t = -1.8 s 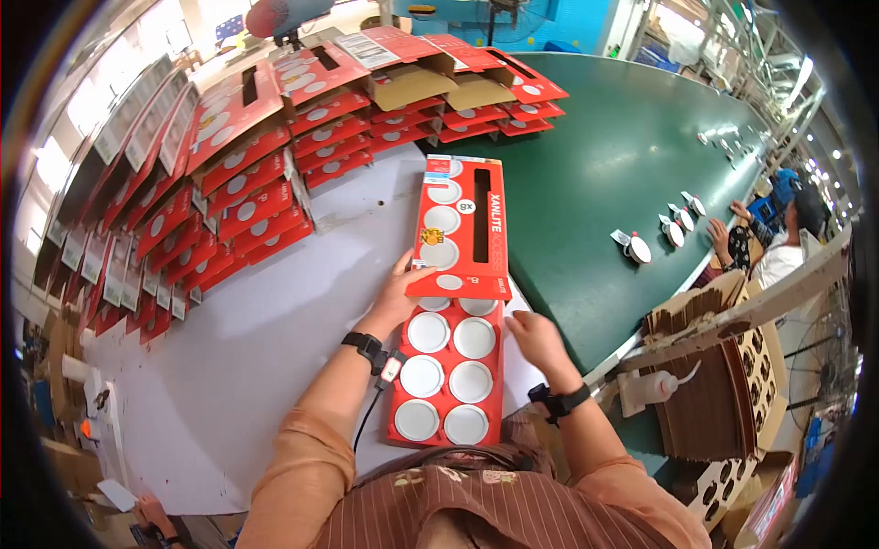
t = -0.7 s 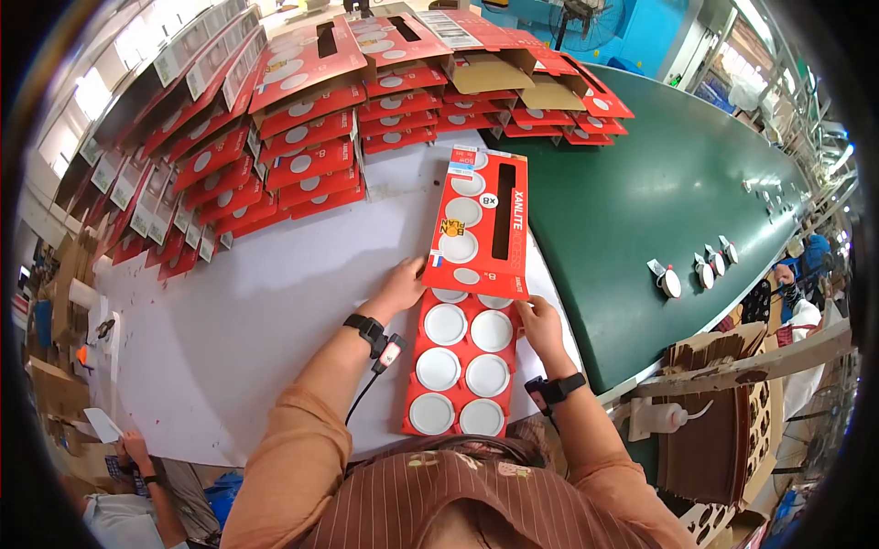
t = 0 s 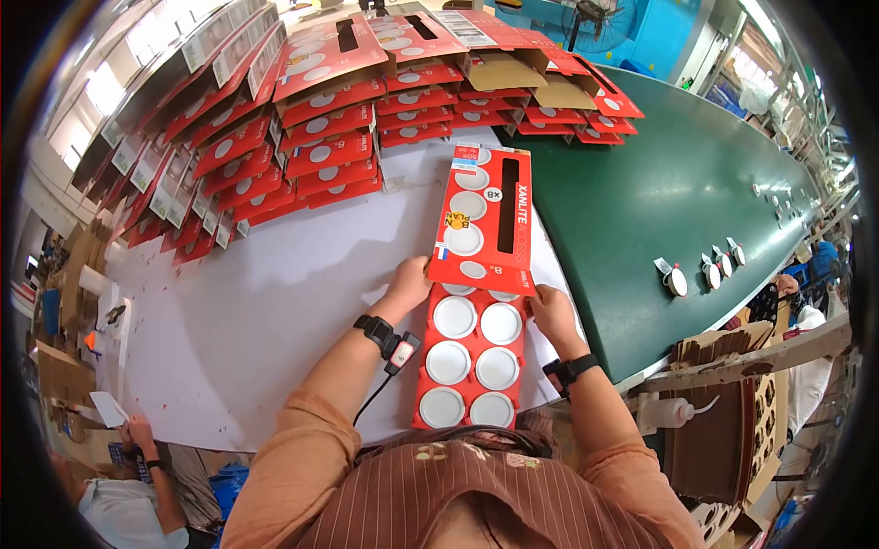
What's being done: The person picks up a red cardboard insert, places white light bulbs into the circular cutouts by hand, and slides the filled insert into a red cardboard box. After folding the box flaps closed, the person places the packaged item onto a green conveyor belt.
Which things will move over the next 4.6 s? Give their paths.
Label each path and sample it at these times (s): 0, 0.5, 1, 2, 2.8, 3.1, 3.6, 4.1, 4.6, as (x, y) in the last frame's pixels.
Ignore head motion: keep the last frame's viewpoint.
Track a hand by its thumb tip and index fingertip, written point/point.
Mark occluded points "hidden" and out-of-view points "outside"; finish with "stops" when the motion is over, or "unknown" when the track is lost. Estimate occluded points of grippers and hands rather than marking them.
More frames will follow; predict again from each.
red XANLITE cardboard box: (485, 217) (491, 238) (489, 250) (487, 251) (494, 230) (486, 243) (496, 245) (513, 250) (506, 257)
red insert filled with eight lights: (471, 357) (473, 364) (470, 376) (471, 376) (474, 357) (471, 370) (469, 368) (425, 350) (419, 349)
left hand: (437, 265)/(436, 264) (436, 289)/(427, 296) (441, 326)/(437, 328) (440, 384)/(421, 372) (445, 344)/(432, 345) (437, 409)/(417, 409) (427, 417)/(408, 407) (369, 360)/(373, 358) (383, 362)/(383, 350)
right hand: (533, 289)/(533, 303) (540, 311)/(537, 323) (525, 339)/(529, 349) (503, 393)/(526, 384) (549, 300)/(552, 304) (529, 244)/(525, 245) (515, 274)/(532, 270) (557, 244)/(558, 241) (579, 211)/(585, 206)

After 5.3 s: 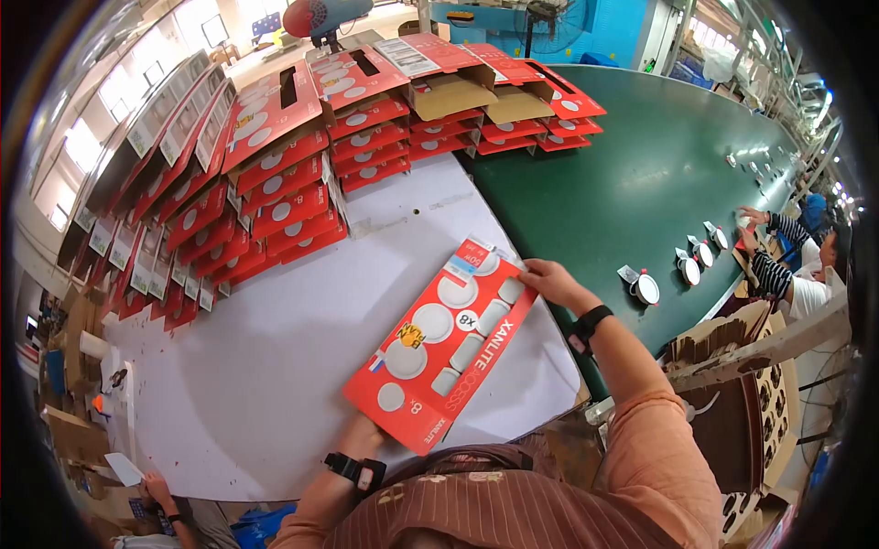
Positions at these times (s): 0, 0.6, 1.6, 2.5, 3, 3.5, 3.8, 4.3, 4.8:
red XANLITE cardboard box: (442, 343) (343, 388) hidden hidden hidden hidden (119, 471) stops
red insert with circular cutouts: hidden hidden (775, 391) (776, 397) (777, 391) (806, 474) (680, 422) (459, 414) (434, 398)
white round light bulb: (646, 288) (646, 288) (646, 288) (646, 288) (646, 288) (646, 288) (646, 288) (646, 288) (628, 300)
left hand: (387, 379)/(392, 370) (407, 383)/(410, 377) (331, 406)/(336, 409) (352, 398)/(356, 400) (352, 396)/(355, 400) (405, 394)/(411, 381) (547, 460)/(550, 366) (443, 370)/(445, 329) (439, 363)/(436, 345)
right hand: (520, 275)/(521, 270) (454, 332)/(455, 307) (759, 423)/(761, 411) (759, 424)/(757, 424) (769, 414)/(767, 418) unknown

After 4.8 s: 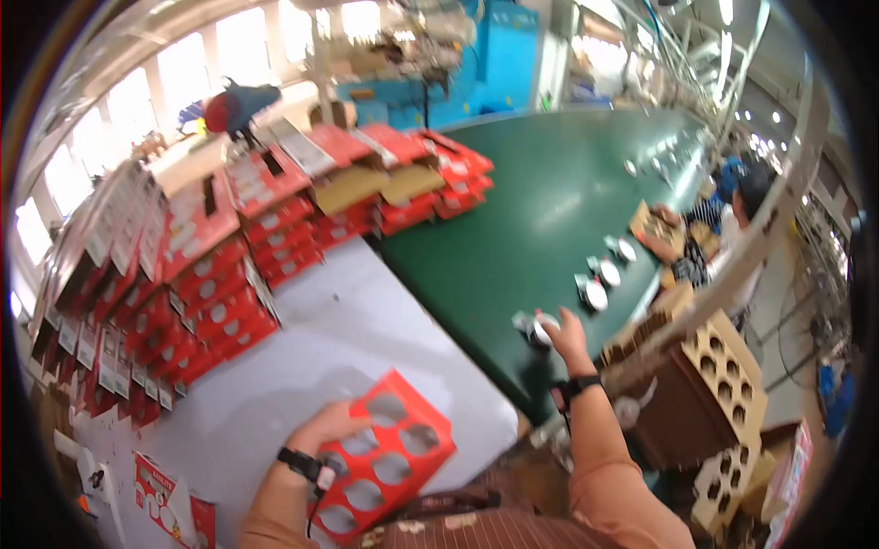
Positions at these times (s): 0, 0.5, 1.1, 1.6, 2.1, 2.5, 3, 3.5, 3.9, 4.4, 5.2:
red insert with circular cutouts: (378, 456) (358, 460) (358, 460) (358, 460) (358, 460) (359, 460) (356, 455) (363, 454) (367, 449) (362, 440) (356, 428)
white round light bulb: (544, 329) (490, 354) (422, 440) (436, 455) (432, 460) (425, 401) (402, 400) (407, 401) (413, 400) (420, 406) (383, 396)
left hand: (376, 425)/(372, 411) (412, 408)/(404, 382) (407, 456)/(394, 410) (414, 471)/(423, 446) (416, 470)/(416, 442) (366, 420)/(370, 424) (379, 422)/(376, 418) (398, 426)/(393, 416) (405, 423)/(392, 407) (412, 424)/(388, 407) (388, 418)/(370, 406)
right hand: (543, 323)/(561, 306) (494, 351)/(502, 339) (426, 456)/(410, 422) (441, 468)/(428, 444) (436, 473)/(428, 449) (425, 406)/(425, 386) (402, 402)/(404, 386) (411, 388)/(423, 386) (419, 393)/(428, 392) (430, 402)/(431, 377) (470, 365)/(479, 349)

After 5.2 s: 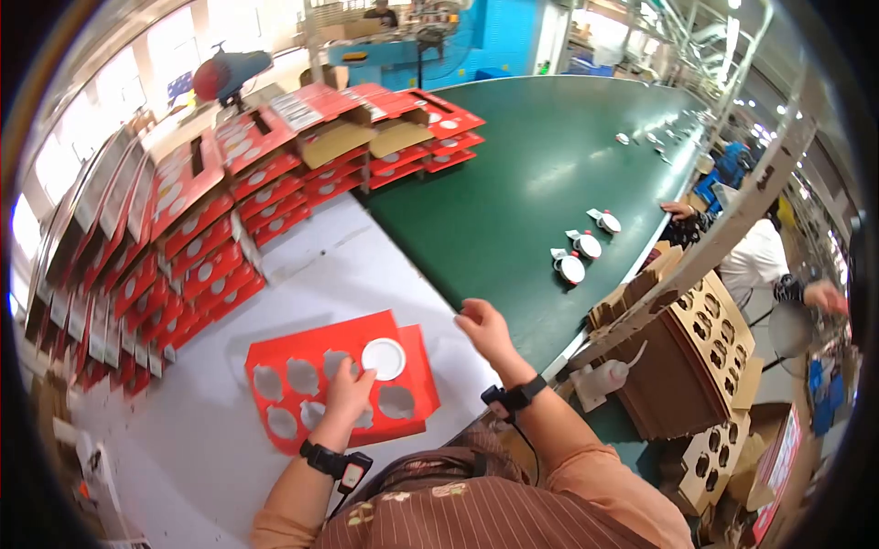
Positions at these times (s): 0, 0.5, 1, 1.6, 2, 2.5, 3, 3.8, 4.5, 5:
white round light bulb: (570, 269) (569, 268) (426, 309) (390, 400) (410, 439) (413, 440) (397, 406) (392, 381) (390, 381) (397, 391)
left hand: (372, 372)/(354, 361) (353, 369)/(338, 358) (383, 351)/(370, 317) (385, 407)/(382, 381) (404, 440)/(406, 415) (409, 442)/(412, 407) (394, 407)/(393, 390) (370, 396)/(359, 385) (385, 395)/(372, 388) (387, 402)/(371, 392)
right hand: (455, 318)/(465, 303) (567, 269)/(585, 280) (432, 313)/(445, 298) (410, 405)/(411, 382) (425, 422)/(424, 413) (415, 410)/(412, 411) (417, 405)/(412, 390) (406, 376)/(410, 365) (403, 378)/(408, 369) (412, 387)/(440, 353)

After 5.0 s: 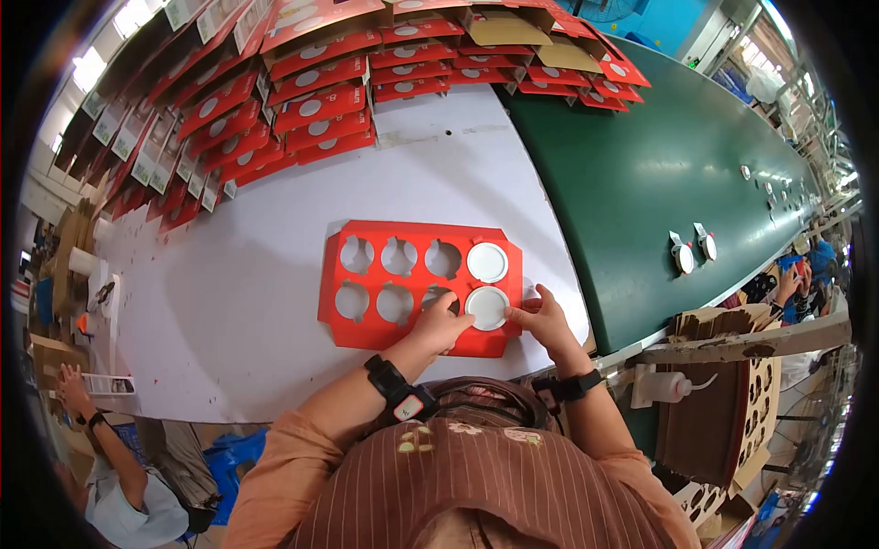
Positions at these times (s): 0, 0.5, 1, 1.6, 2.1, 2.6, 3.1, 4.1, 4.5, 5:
red insert with circular cutouts: (419, 285) (427, 290) (432, 284) (434, 274) (435, 269) (431, 271) (431, 271) (431, 271) (431, 271) (438, 284)
white round light bulb: (486, 307) (491, 317) (493, 312) (509, 305) stops
white round light bulb: (683, 257) (683, 257) (683, 257) (679, 262) (675, 254) (633, 234) (529, 261) (514, 343) (504, 308) (489, 257)
left hand: (473, 317)/(454, 297) (480, 323)/(457, 301) (479, 312)/(465, 316) (468, 308)/(456, 290) (428, 302)/(428, 291) (451, 297)/(455, 287) (521, 287)/(517, 232) (507, 351)/(525, 312) (498, 310)/(499, 288) (439, 254)/(431, 259)
right hand: (505, 310)/(539, 286) (502, 320)/(527, 290) (505, 315)/(538, 282) (681, 255)/(694, 279) (688, 250)/(689, 270) (645, 236)/(651, 244) (548, 271)/(568, 269) (528, 310)/(518, 314) (520, 313)/(521, 289) (499, 256)/(502, 248)

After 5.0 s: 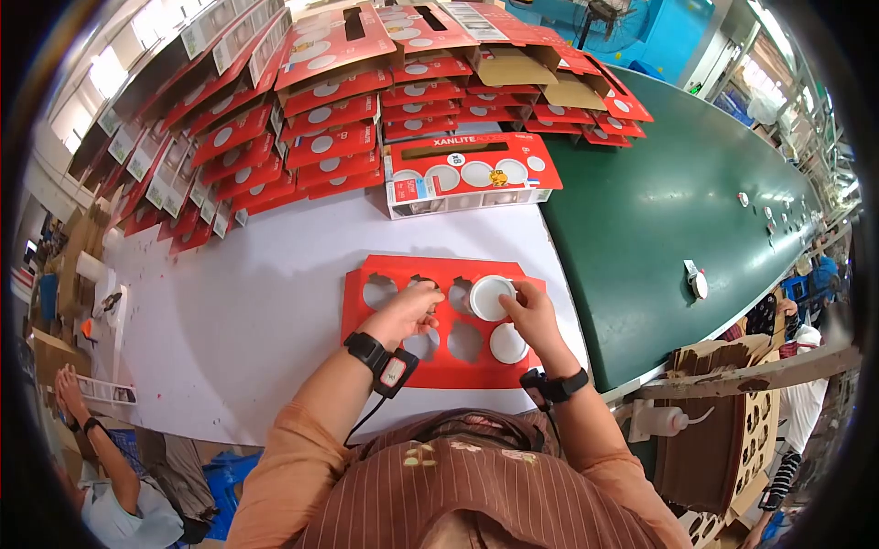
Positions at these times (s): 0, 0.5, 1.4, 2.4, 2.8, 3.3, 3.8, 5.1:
red insert with circular cutouts: (442, 321) (444, 335) (445, 338) (445, 341) (442, 340) (433, 324) (428, 316) (431, 333)
white round light bulb: (492, 298) (469, 311) (468, 314) (466, 319) (466, 318) (453, 297) stops
white round light bulb: (698, 284) (698, 284) (698, 284) (698, 284) (698, 284) (698, 284) (682, 292) (502, 358)
left hand: (444, 295)/(436, 300) (445, 320)/(437, 306) (458, 326)/(443, 311) (459, 328)/(447, 316) (456, 326)/(439, 311) (441, 312)/(435, 297) (430, 310)/(411, 292) (481, 368)/(497, 334)
right hand: (501, 299)/(504, 290) (482, 308)/(489, 301) (484, 310)/(493, 301) (485, 329)/(483, 299) (492, 362)/(484, 328) (562, 301)/(561, 288) (695, 289)/(702, 307) (525, 362)/(525, 339)

